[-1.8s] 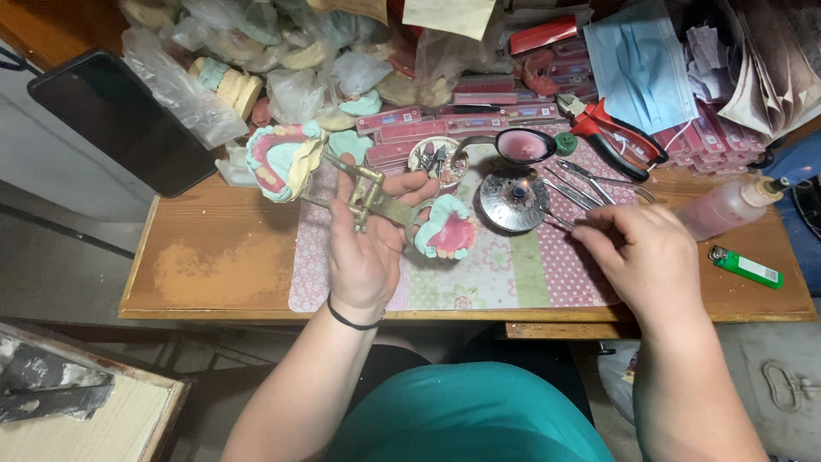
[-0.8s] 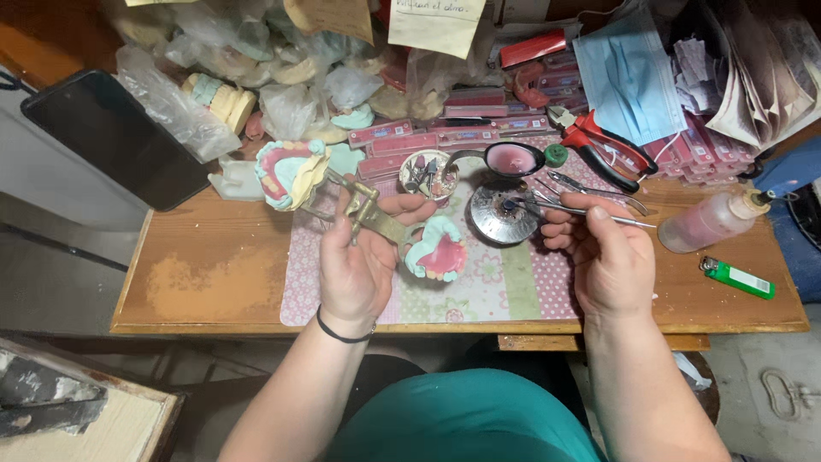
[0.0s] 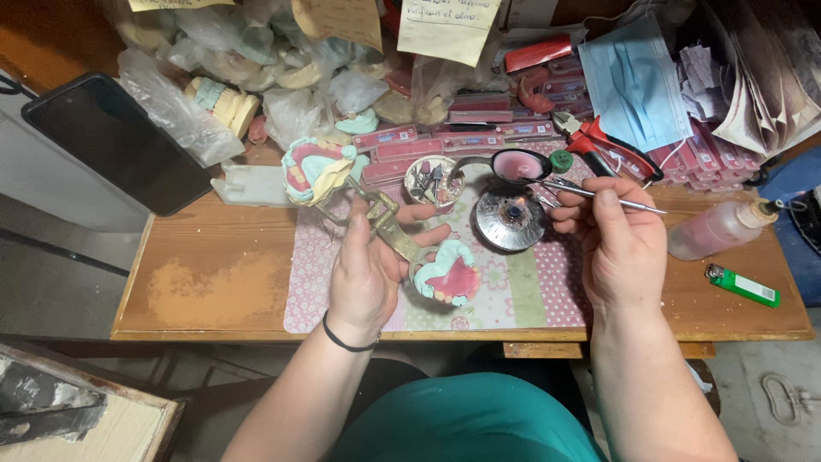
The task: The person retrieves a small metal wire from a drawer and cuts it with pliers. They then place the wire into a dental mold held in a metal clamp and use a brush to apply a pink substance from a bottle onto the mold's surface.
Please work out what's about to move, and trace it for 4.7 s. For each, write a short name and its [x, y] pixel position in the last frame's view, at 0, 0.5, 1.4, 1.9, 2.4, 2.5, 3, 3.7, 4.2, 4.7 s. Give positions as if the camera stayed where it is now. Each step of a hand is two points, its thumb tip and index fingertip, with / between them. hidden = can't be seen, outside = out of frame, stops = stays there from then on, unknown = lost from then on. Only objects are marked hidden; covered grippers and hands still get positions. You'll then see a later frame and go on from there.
thin metal wax spatula: [599, 196] [598, 200] [585, 212] [535, 277] [545, 293] [546, 295] [604, 240] [597, 187] [581, 205] [549, 263]
left hand: [351, 214]/[375, 190] [353, 215]/[376, 188] [352, 207]/[390, 189] [349, 212]/[388, 187] [351, 213]/[389, 188] [350, 213]/[390, 188] [349, 206]/[390, 187] [352, 208]/[390, 189] [351, 206]/[396, 192] [345, 210]/[387, 190]
right hand: [605, 190]/[590, 182] [617, 198]/[599, 188] [605, 206]/[590, 207] [547, 269]/[528, 269] [560, 291]/[547, 286] [557, 297]/[544, 289] [596, 234]/[590, 232] [623, 176]/[593, 178] [609, 193]/[582, 197] [565, 246]/[539, 255]

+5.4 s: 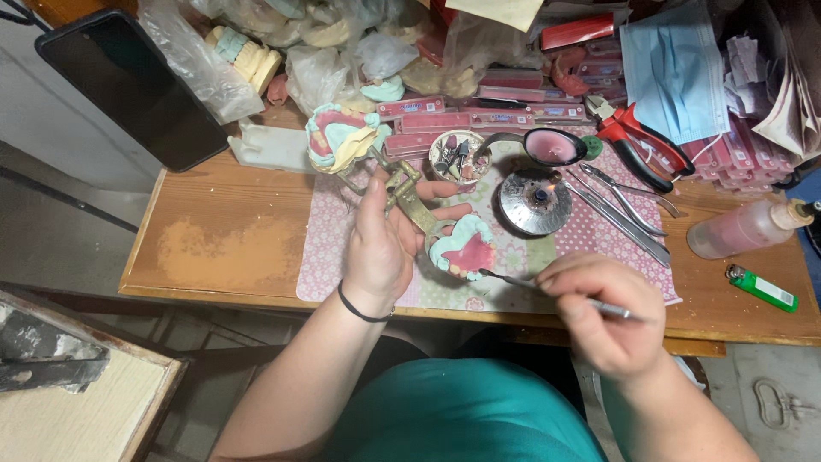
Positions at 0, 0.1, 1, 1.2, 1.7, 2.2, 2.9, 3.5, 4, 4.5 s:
thin metal wax spatula: [564, 295] [550, 310] [556, 282] [555, 278] [557, 275] [639, 173] [624, 177] [595, 227] [533, 263] [535, 284]
left hand: [369, 180]/[409, 157] [375, 174]/[417, 159] [359, 174]/[440, 176] [363, 178]/[425, 170] [366, 181]/[408, 159] [408, 208]/[401, 148] [423, 215]/[439, 175] [425, 218]/[421, 160] [427, 215]/[424, 156] [423, 215]/[422, 166]
right hand: [558, 299]/[547, 292] [546, 323]/[537, 308] [575, 280]/[549, 276] [569, 272]/[549, 272] [547, 275]/[534, 278] [661, 161]/[630, 161] [656, 172]/[627, 171] [617, 223]/[584, 216] [546, 265]/[524, 256] [539, 288]/[521, 278]

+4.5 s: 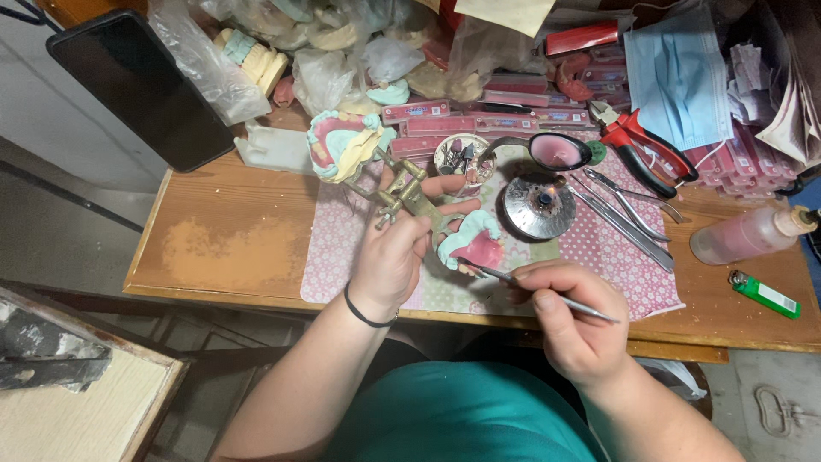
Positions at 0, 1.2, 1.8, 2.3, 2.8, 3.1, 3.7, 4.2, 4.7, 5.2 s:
brass articulator with dental molds: [405, 191] [405, 192] [405, 190] [411, 193] [416, 192] [416, 193] [417, 193] [417, 195] stops
thin metal wax spatula: [540, 290] [647, 210] [639, 187] [601, 222] [534, 244] [536, 242] [541, 243] [531, 263] [534, 253] [528, 250]
left hand: [429, 220]/[428, 171] [435, 208]/[429, 169] [435, 214]/[419, 159] [440, 221]/[402, 150] [444, 223]/[404, 156] [442, 222]/[401, 153] [442, 220]/[404, 151] [442, 219]/[394, 150] stops
right hand: [544, 294]/[526, 283] [650, 192]/[631, 189] [659, 175]/[634, 176] [625, 213]/[597, 213] [547, 236]/[527, 238] [547, 235]/[528, 239] [545, 237]/[527, 243] [520, 260]/[514, 263] [529, 244]/[519, 254] [510, 242]/[504, 246]

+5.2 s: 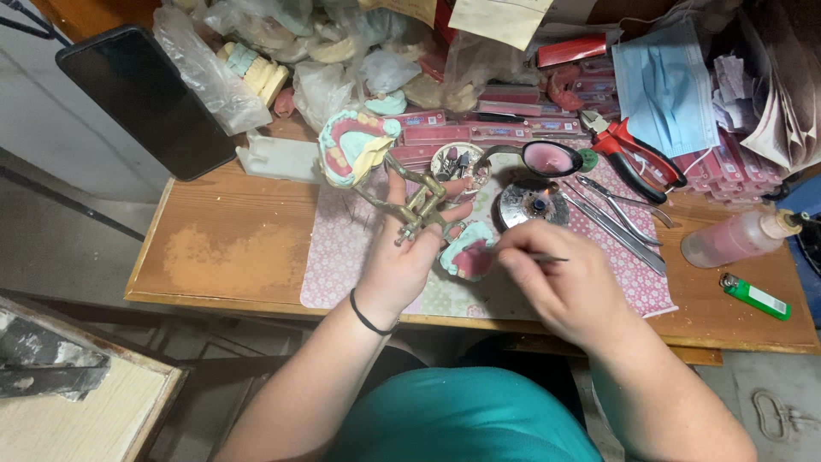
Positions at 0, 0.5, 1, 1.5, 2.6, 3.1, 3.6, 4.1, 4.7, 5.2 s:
brass articulator with dental molds: [419, 205] [416, 203] [414, 203] [415, 203] [422, 209] [417, 208] [420, 209] [421, 208] [415, 205] [401, 201]
thin metal wax spatula: [523, 254] [615, 204] [620, 205] [636, 190] [530, 253] [536, 251] [528, 271] [506, 292] [620, 244] [623, 252]
left hand: [440, 227]/[393, 161] [440, 217]/[409, 155] [436, 222]/[413, 158] [437, 220]/[418, 160] [439, 230]/[396, 158] [438, 226]/[392, 156] [437, 226]/[392, 158] [436, 228]/[391, 158] [437, 219]/[399, 153] [430, 226]/[400, 163]
right hand: [505, 247]/[500, 251] [633, 190]/[616, 193] [640, 191]/[622, 196] [652, 177]/[637, 181] [524, 257]/[513, 256] [531, 253]/[519, 252] [516, 274]/[513, 267] [496, 307]/[494, 292] [618, 238]/[606, 231] [616, 250]/[590, 235]

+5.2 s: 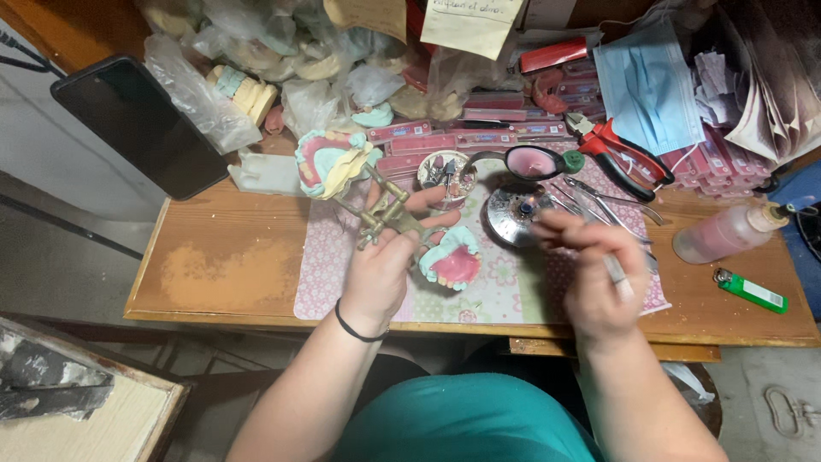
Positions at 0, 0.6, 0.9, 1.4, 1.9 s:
brass articulator with dental molds: [387, 209] [395, 218] [417, 232] [411, 264] [430, 277]
thin metal wax spatula: [603, 250] [515, 261] [564, 236] [554, 246] [535, 237]
left hand: [416, 233]/[385, 172] [428, 250]/[450, 203] [444, 280]/[404, 172] [352, 271]/[382, 209] [419, 327]/[393, 253]
right hand: [595, 248]/[571, 235] [451, 319]/[495, 289] [487, 341]/[547, 289] [508, 356]/[550, 281] [505, 301]/[535, 250]

